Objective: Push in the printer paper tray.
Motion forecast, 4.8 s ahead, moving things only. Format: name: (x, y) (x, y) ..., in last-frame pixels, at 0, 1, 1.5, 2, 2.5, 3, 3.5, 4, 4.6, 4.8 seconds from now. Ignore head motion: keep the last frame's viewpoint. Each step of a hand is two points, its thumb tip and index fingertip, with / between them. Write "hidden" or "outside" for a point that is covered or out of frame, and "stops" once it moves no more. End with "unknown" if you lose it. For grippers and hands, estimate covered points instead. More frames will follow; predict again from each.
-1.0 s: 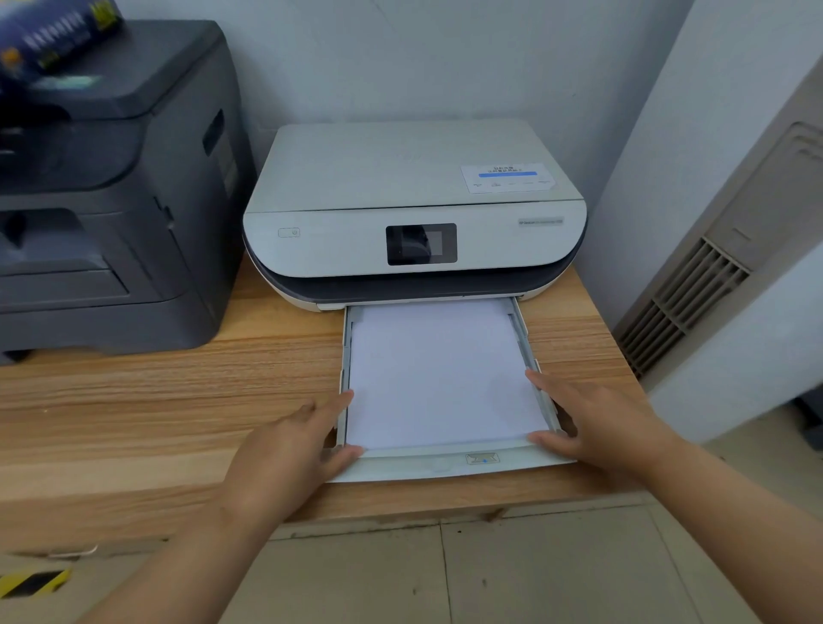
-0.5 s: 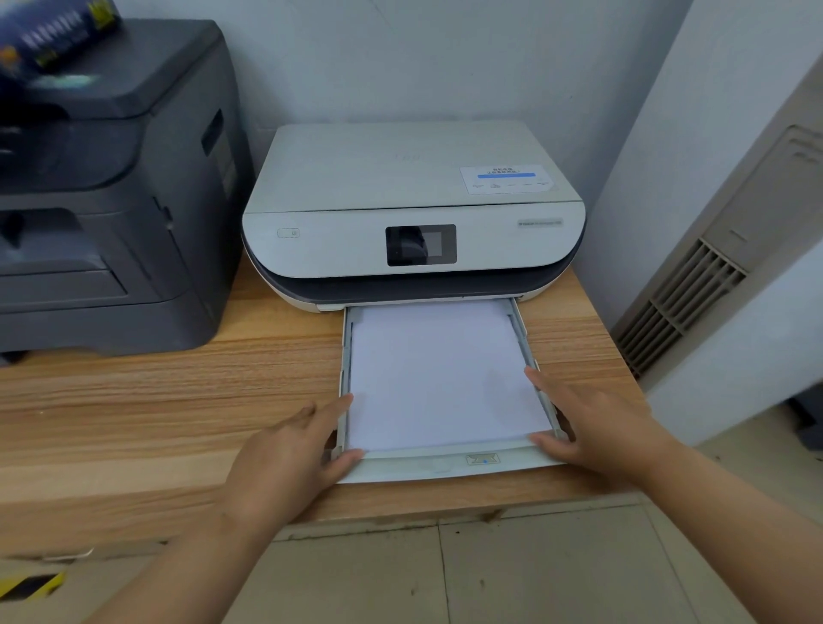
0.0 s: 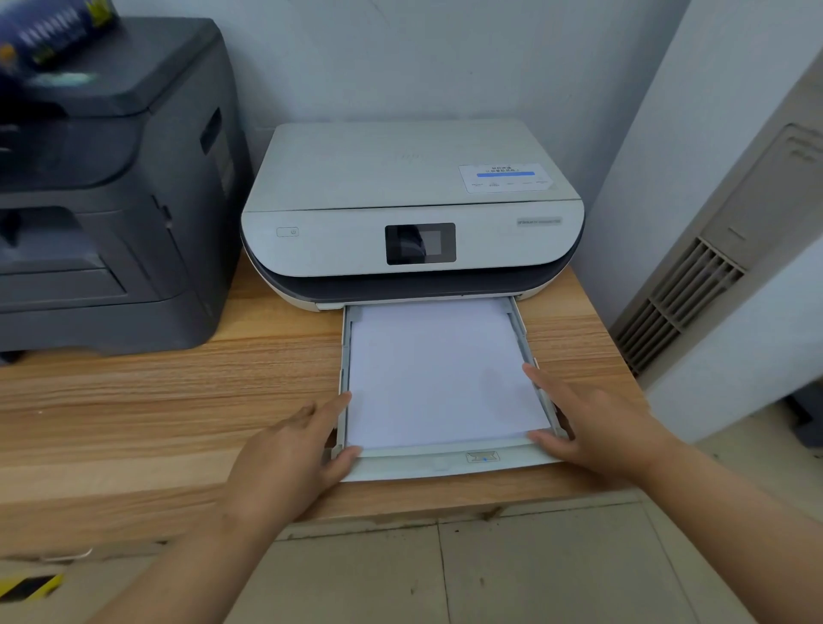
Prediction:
left hand: (362, 438)/(350, 378) (366, 434)/(348, 368) (368, 429)/(352, 367) (360, 333)/(314, 315) (348, 328)/(345, 329) (340, 335)/(353, 334) (342, 330)/(359, 338) (343, 336)/(356, 336) (343, 348)/(354, 352) (345, 368)/(346, 347)
right hand: (522, 423)/(518, 347) (527, 425)/(522, 349) (527, 421)/(524, 348) (509, 315)/(546, 308) (527, 311)/(521, 315) (536, 327)/(516, 322) (530, 323)/(513, 326) (540, 336)/(515, 329) (546, 354)/(520, 343) (543, 363)/(535, 335)

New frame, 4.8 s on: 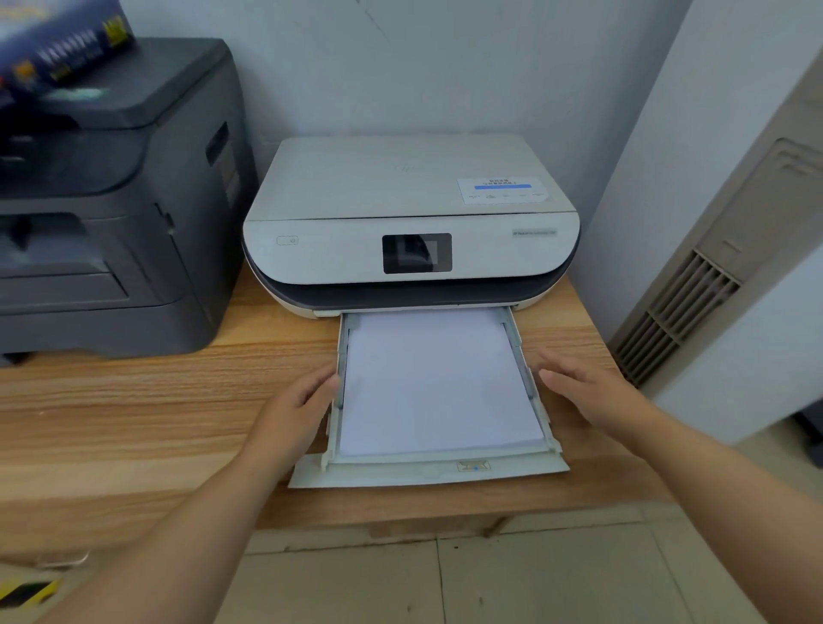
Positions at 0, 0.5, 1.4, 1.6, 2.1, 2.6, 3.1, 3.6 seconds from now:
printer paper tray loaded with white paper: (435, 391) (435, 392) (437, 381) (437, 371) (431, 336) (425, 316) stops
left hand: (338, 374)/(341, 353) (341, 514)/(321, 393) (344, 452)/(283, 365) (354, 437)/(280, 346) (357, 375)/(294, 294) (354, 322)/(304, 241) (356, 312)/(319, 231) (352, 318)/(322, 242)
right hand: (536, 373)/(529, 345) (528, 475)/(573, 368) (527, 443)/(586, 344) (528, 420)/(574, 332) (509, 355)/(550, 290) (499, 324)/(520, 239) (491, 307)/(502, 223) (494, 311)/(495, 233)

